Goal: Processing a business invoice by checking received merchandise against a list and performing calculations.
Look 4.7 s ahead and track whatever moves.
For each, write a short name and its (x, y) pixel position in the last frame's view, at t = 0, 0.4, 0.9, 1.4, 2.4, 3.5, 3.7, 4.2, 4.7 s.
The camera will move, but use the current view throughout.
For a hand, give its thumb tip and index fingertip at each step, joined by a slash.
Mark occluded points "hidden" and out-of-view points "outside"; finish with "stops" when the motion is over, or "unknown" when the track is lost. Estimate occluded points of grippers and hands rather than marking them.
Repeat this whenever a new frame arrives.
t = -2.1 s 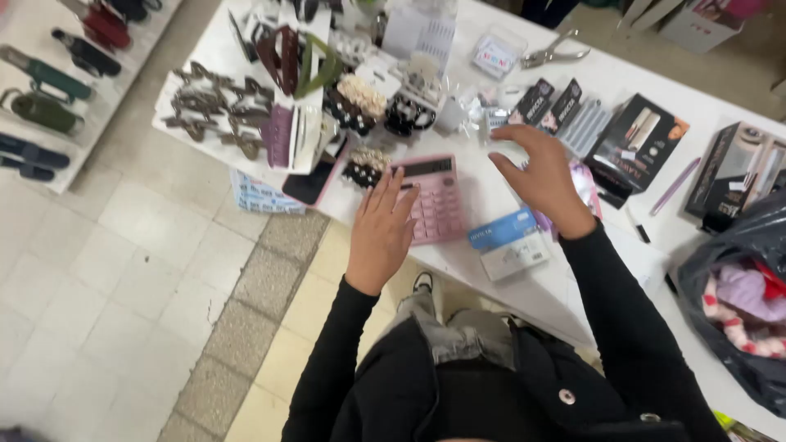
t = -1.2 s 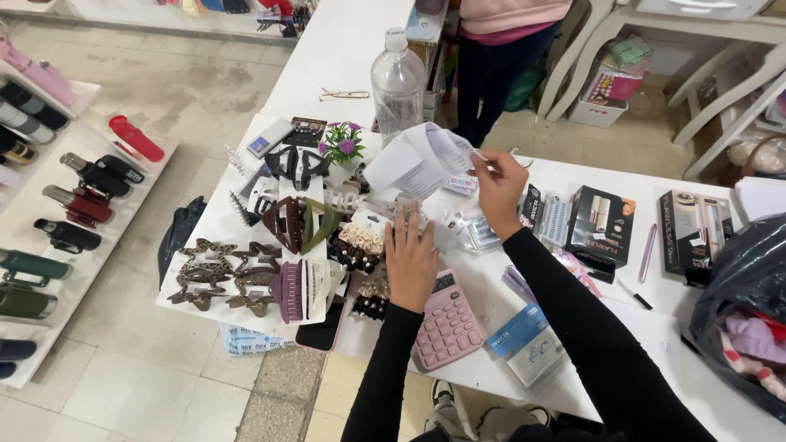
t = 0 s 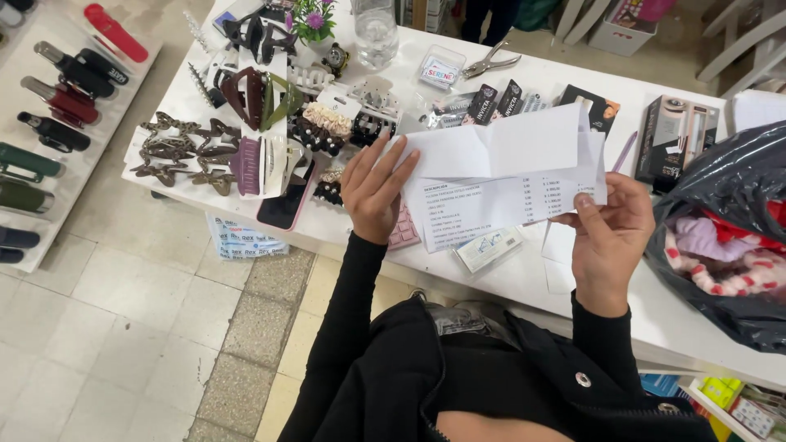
printed invoice sheet: (504, 187) (492, 189) (481, 205) (533, 153) (531, 151) (536, 150) (476, 201) (483, 190) (492, 176)
folded white paper sheet: hidden hidden hidden (466, 225) (349, 135) (361, 129) stops
left hand: (401, 165)/(415, 150) (428, 200)/(421, 144) (415, 167)/(417, 165) (426, 183)/(435, 174) (313, 145)/(282, 125) (450, 211)/(445, 204) (431, 193)/(429, 189) (428, 186)/(439, 166) (419, 188)/(421, 158)
right hand: (581, 197)/(601, 175) (568, 197)/(575, 189) (541, 211)/(546, 197) (582, 182)/(566, 174) (589, 174)/(575, 159) (568, 193)/(592, 159) (541, 214)/(561, 165) (546, 197)/(554, 179) (548, 198)/(557, 186)

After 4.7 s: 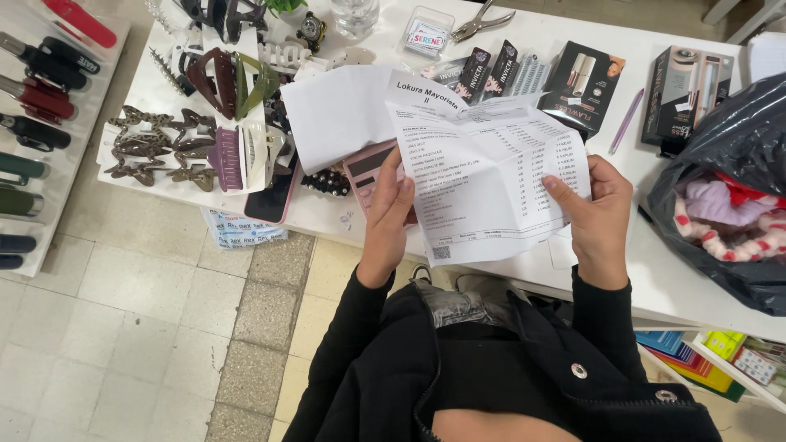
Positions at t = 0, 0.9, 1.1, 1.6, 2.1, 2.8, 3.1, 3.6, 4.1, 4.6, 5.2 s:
printed invoice sheet: (485, 169) (491, 177) (486, 175) (488, 171) (496, 168) (494, 170) (492, 170) (494, 173) (485, 167) (479, 168) (468, 163)
left hand: (407, 178)/(408, 143) (407, 183)/(402, 142) (405, 183)/(400, 142) (401, 185)/(395, 142) (405, 182)/(396, 138) (408, 183)/(389, 133) (406, 180)/(387, 131) (408, 192)/(396, 137) (434, 211)/(418, 147) (432, 210)/(414, 144) (418, 206)/(400, 138)
right hand: (547, 178)/(556, 165) (550, 185)/(562, 174) (550, 188)/(561, 176) (552, 194)/(566, 188) (557, 193)/(573, 187) (558, 193)/(573, 186) (556, 195)/(573, 185) (554, 194)/(570, 185) (554, 184)/(593, 166) (447, 256)/(465, 199) (508, 224)/(537, 182)

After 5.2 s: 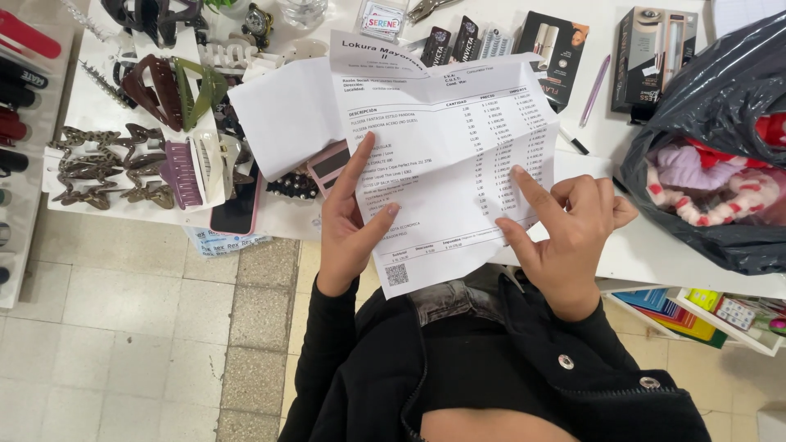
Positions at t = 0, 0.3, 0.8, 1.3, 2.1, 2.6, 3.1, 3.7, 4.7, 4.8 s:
printed invoice sheet: (445, 160) (441, 160) (440, 158) (414, 157) (410, 156) (407, 158) (458, 198) (463, 213) (446, 238) (454, 234)
left hand: (396, 210)/(369, 138) (394, 209)/(367, 138) (395, 208)/(367, 136) (373, 203)/(342, 133) (365, 202)/(332, 133) (357, 176)/(338, 139) (405, 201)/(363, 139) (420, 204)/(419, 203) (389, 179)/(395, 186) (374, 173)/(384, 188)
right hand: (492, 221)/(519, 173) (499, 214)/(529, 170) (505, 210)/(531, 167) (527, 190)/(548, 157) (489, 212)/(485, 187) (485, 214)/(474, 205) (508, 183)/(498, 173) (494, 199)/(496, 189) (509, 179)/(514, 175) (520, 172)/(526, 166)

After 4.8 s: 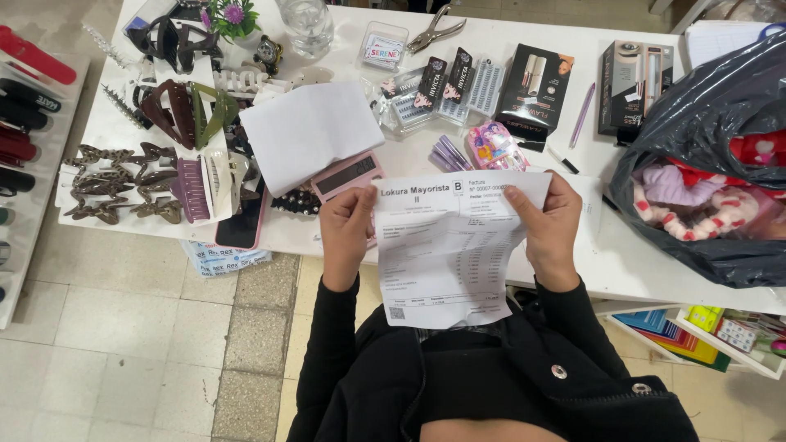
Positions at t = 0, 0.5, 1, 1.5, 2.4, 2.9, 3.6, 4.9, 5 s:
printed invoice sheet: (448, 248) (464, 231) (497, 227) (430, 202) (469, 178) (510, 198) (529, 217) (518, 214) (515, 216)
purple pen: (582, 115) (582, 115) (582, 115) (582, 115) (601, 159) (560, 212) (543, 205) (536, 206) (554, 209)
clear eyelash box with blue and black label: hidden hidden hidden hidden (450, 209) (450, 209) (413, 130) (431, 98) (431, 98)
left hand: (372, 191)/(382, 205) (417, 209)/(422, 216) (442, 215)/(433, 239) (371, 195)/(378, 218) (510, 284)/(507, 236) (506, 278)/(509, 243) (388, 172)/(384, 168) (489, 247)/(477, 205) (488, 252)/(470, 198)
right hand: (509, 188)/(515, 183) (520, 180)/(526, 164) (557, 169)/(568, 175) (506, 224)/(506, 206) (594, 151)/(596, 148) (557, 219)/(549, 211) (516, 230)/(535, 203) (509, 249)/(526, 200) (526, 237)/(541, 210)

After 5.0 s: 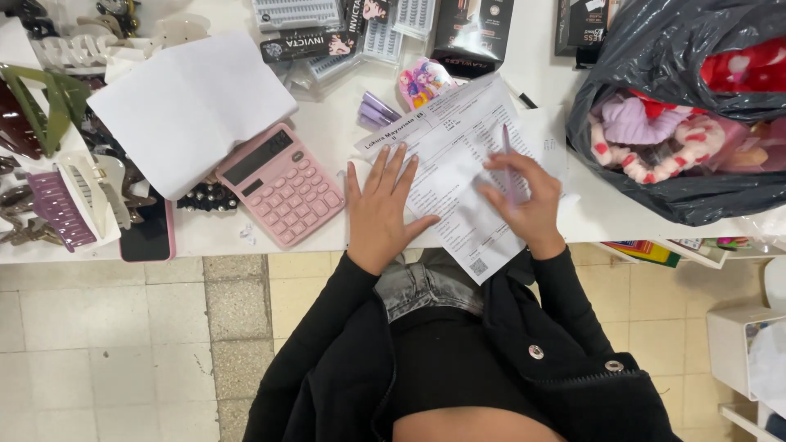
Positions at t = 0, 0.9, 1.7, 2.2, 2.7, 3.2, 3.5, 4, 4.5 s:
purple pen: (508, 166) (527, 200) (526, 200) (547, 195) (505, 219) (499, 220) (523, 208) (536, 201) (535, 200)
left hand: (440, 217)/(413, 157) (444, 232)/(419, 167) (439, 243)/(412, 164) (421, 236)/(415, 170) (444, 232)/(416, 165) stops
right hand: (482, 194)/(497, 162) (499, 190)/(495, 185) (496, 198)/(495, 195) (511, 189)/(512, 188) (476, 214)/(477, 209) (470, 214)/(470, 210) (493, 200)/(491, 198) (506, 189)/(507, 190) (507, 189)/(508, 190)

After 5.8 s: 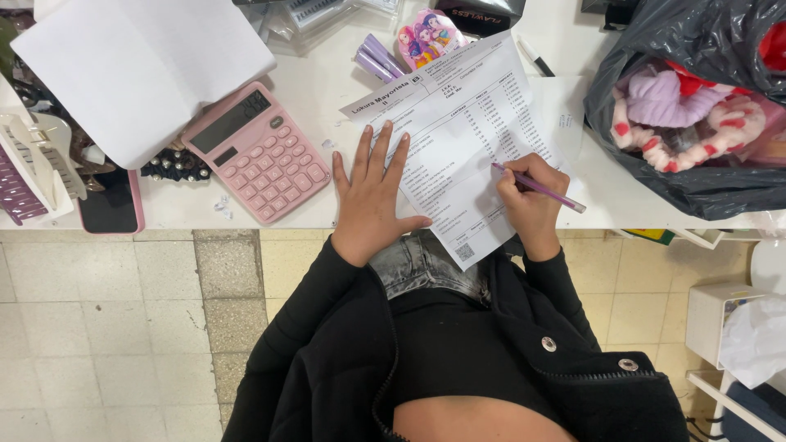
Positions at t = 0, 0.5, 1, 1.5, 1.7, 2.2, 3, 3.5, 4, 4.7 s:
purple pen: (538, 187) (539, 187) (539, 187) (554, 186) (575, 184) stops
right hand: (507, 171)/(509, 170) (508, 171)/(509, 171) (508, 171)/(509, 171) (520, 169)/(520, 170) (542, 164)/(540, 166) stops

